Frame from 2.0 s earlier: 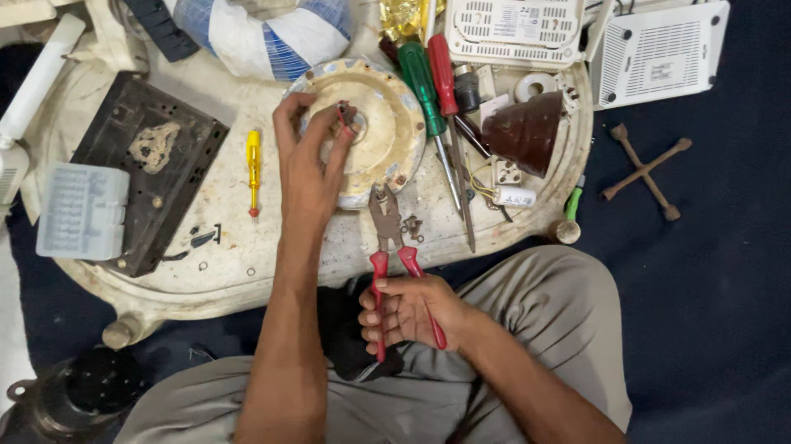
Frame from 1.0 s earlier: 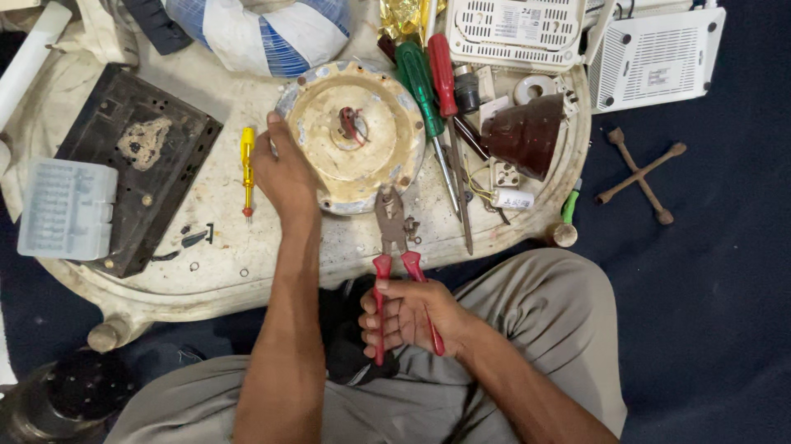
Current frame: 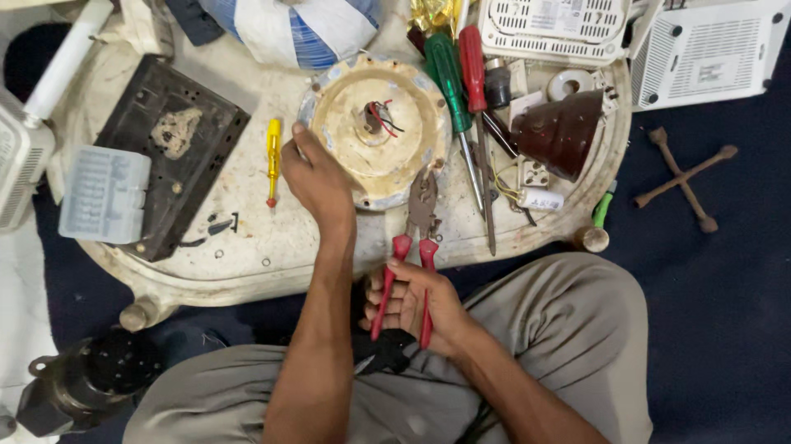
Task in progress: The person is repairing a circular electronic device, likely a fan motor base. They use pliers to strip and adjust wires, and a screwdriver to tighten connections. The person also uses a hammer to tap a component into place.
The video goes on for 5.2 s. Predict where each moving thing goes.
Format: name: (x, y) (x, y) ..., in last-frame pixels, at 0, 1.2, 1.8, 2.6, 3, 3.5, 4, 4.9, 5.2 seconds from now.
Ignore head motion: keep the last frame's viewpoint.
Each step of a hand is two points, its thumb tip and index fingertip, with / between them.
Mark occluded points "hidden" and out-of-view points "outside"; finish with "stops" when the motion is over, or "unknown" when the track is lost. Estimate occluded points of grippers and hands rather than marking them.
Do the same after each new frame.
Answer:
red-handled pliers: (415, 244) (404, 255) (406, 237) (419, 244) (426, 239) (413, 247) (413, 248) (396, 253) (397, 258)
left hand: (299, 124)/(308, 138) (297, 119)/(305, 134) (297, 136)/(305, 148) (296, 122)/(305, 138) (296, 121)/(306, 139) (408, 132)/(357, 95) (377, 102)/(368, 104) (384, 106)/(369, 109) (388, 108)/(375, 111)
right hand: (397, 262)/(375, 280) (370, 278)/(375, 292) (368, 253)/(364, 263) (390, 274)/(397, 284) (398, 273)/(409, 286) (390, 275)/(385, 281) (387, 269)/(391, 286) (380, 277)/(358, 281) (384, 294)/(369, 282)

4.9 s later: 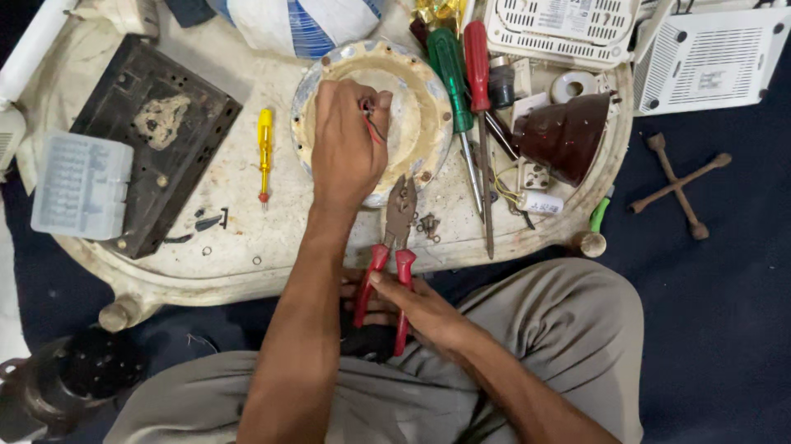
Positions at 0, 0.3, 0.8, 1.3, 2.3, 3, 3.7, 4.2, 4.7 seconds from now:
red-handled pliers: (393, 253) (393, 259) (403, 244) (371, 250) (354, 248) (382, 237) (362, 252) (367, 256) (379, 253)
left hand: (387, 100)/(372, 102) (392, 102)/(378, 105) (394, 85)/(375, 70) (388, 114)/(378, 104) (384, 105)/(387, 82) (385, 106)/(385, 85) (386, 100)/(386, 73) (382, 86)/(374, 64) (385, 97)/(379, 69)
right hand: (376, 278)/(352, 281) (380, 295)/(363, 281) (402, 276)/(382, 255) (375, 273)/(358, 264) (339, 258)/(341, 281) (372, 254)/(386, 276) (354, 262)/(340, 285) (352, 261)/(343, 283) (359, 263)/(363, 285)

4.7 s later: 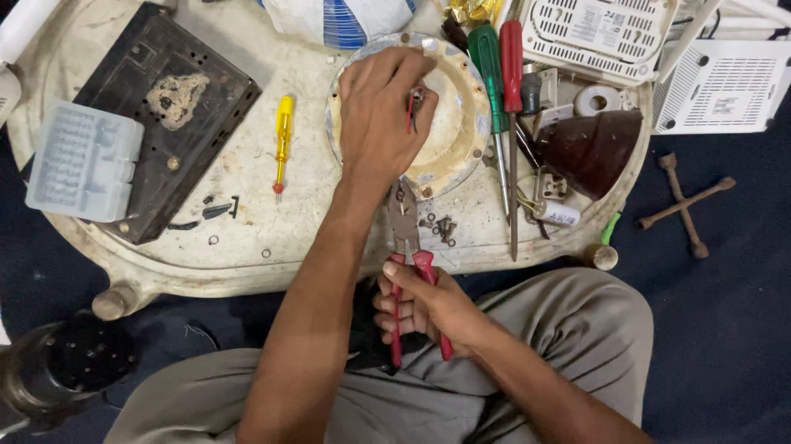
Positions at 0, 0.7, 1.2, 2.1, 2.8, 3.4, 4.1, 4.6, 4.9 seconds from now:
red-handled pliers: (409, 257) (426, 255) (432, 276) (445, 263) (435, 259) (437, 258) (445, 257) (444, 256) (433, 263)
left hand: (429, 94)/(428, 64) (430, 99)/(430, 72) (438, 105)/(440, 80) (432, 253)/(418, 260) (424, 249)/(414, 259) (428, 245)/(423, 251) (437, 242)/(437, 251) (454, 243)/(456, 261) (455, 246)/(456, 258)
right hand: (390, 267)/(391, 289) (413, 270)/(416, 283) (421, 291)/(420, 313) (429, 282)/(424, 289) (431, 282)/(415, 285) (434, 274)/(415, 286) (434, 294)/(405, 306) (426, 292)/(418, 305) (419, 305)/(399, 305)

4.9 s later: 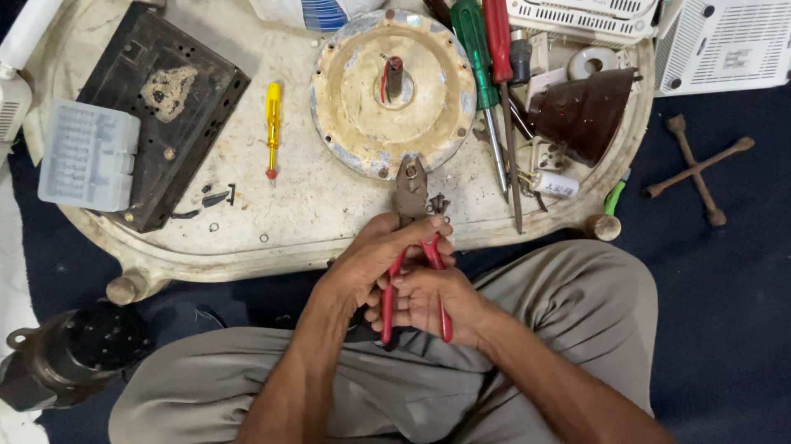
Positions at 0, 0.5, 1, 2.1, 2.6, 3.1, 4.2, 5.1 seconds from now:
red-handled pliers: (414, 239) (418, 234) (411, 235) (417, 272) (422, 247) (413, 242) stops
left hand: (432, 220)/(439, 235) (411, 201)/(368, 197) (427, 21)/(411, 48) (421, 29)/(406, 69) (408, 89)/(402, 49) (412, 89)/(401, 66) (413, 85)/(402, 65) (424, 80)/(410, 76)
right hand: (401, 281)/(383, 282) (399, 262)/(388, 279) (396, 271)/(375, 276) (406, 298)/(389, 314) (409, 289)/(401, 281) (402, 277)/(396, 278) (404, 244)/(376, 277) (400, 244)/(397, 284)

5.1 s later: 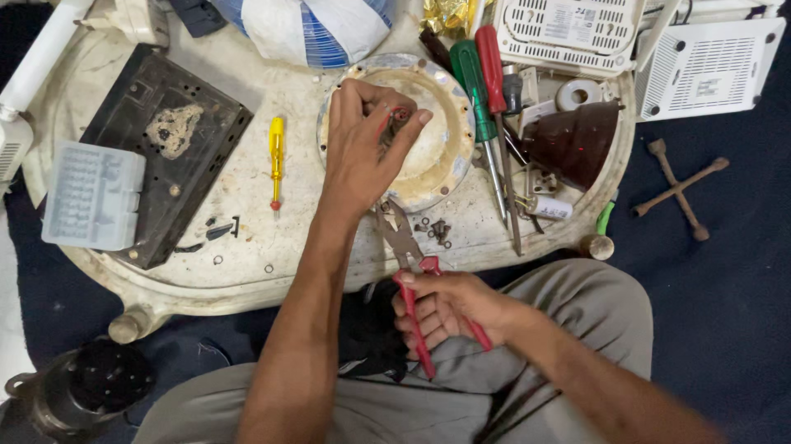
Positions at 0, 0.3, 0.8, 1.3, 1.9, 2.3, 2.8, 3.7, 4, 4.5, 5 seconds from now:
red-handled pliers: (415, 266) (431, 254) (408, 273) (403, 266) (401, 266) (395, 263) (401, 263) (422, 259) (430, 253) (436, 245) (432, 281)
right hand: (405, 273)/(403, 313) (428, 261)/(433, 306) (400, 287)/(377, 301) (395, 274)/(373, 289) (395, 272)/(377, 282) (378, 262)/(371, 283) (383, 262)/(380, 289) (404, 266)/(410, 290) (411, 261)/(424, 287) (424, 258)/(436, 286) (424, 292)/(405, 300)

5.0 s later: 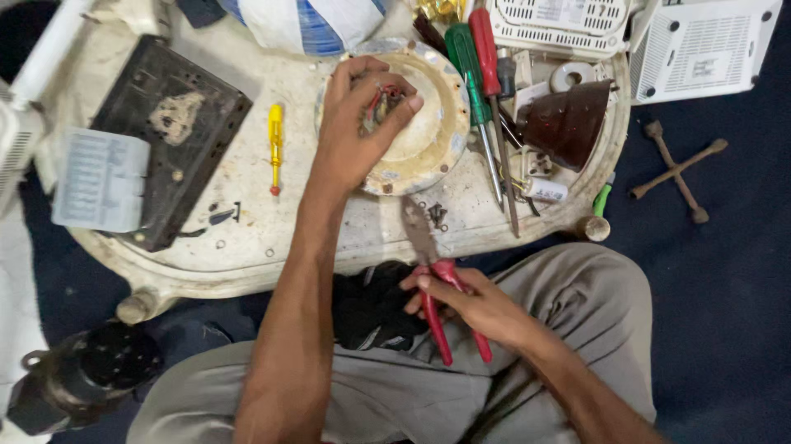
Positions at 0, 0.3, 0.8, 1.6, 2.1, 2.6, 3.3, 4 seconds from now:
red-handled pliers: (431, 269) (455, 238) (468, 219) (462, 220) (484, 211) (520, 189) (505, 191) (529, 188)
left hand: (418, 107)/(406, 93) (404, 154)/(373, 119) (397, 194)/(389, 182) (419, 201)/(409, 192) (421, 212)/(403, 209) (448, 230)/(471, 196) (461, 237)/(481, 211) (472, 222)/(478, 202)
right hand: (423, 279)/(405, 289) (445, 248)/(425, 251) (455, 229)/(437, 222) (446, 244)/(434, 229) (456, 241)/(449, 211) (491, 211)/(501, 185) (489, 220)/(498, 191) (513, 211)/(502, 192)

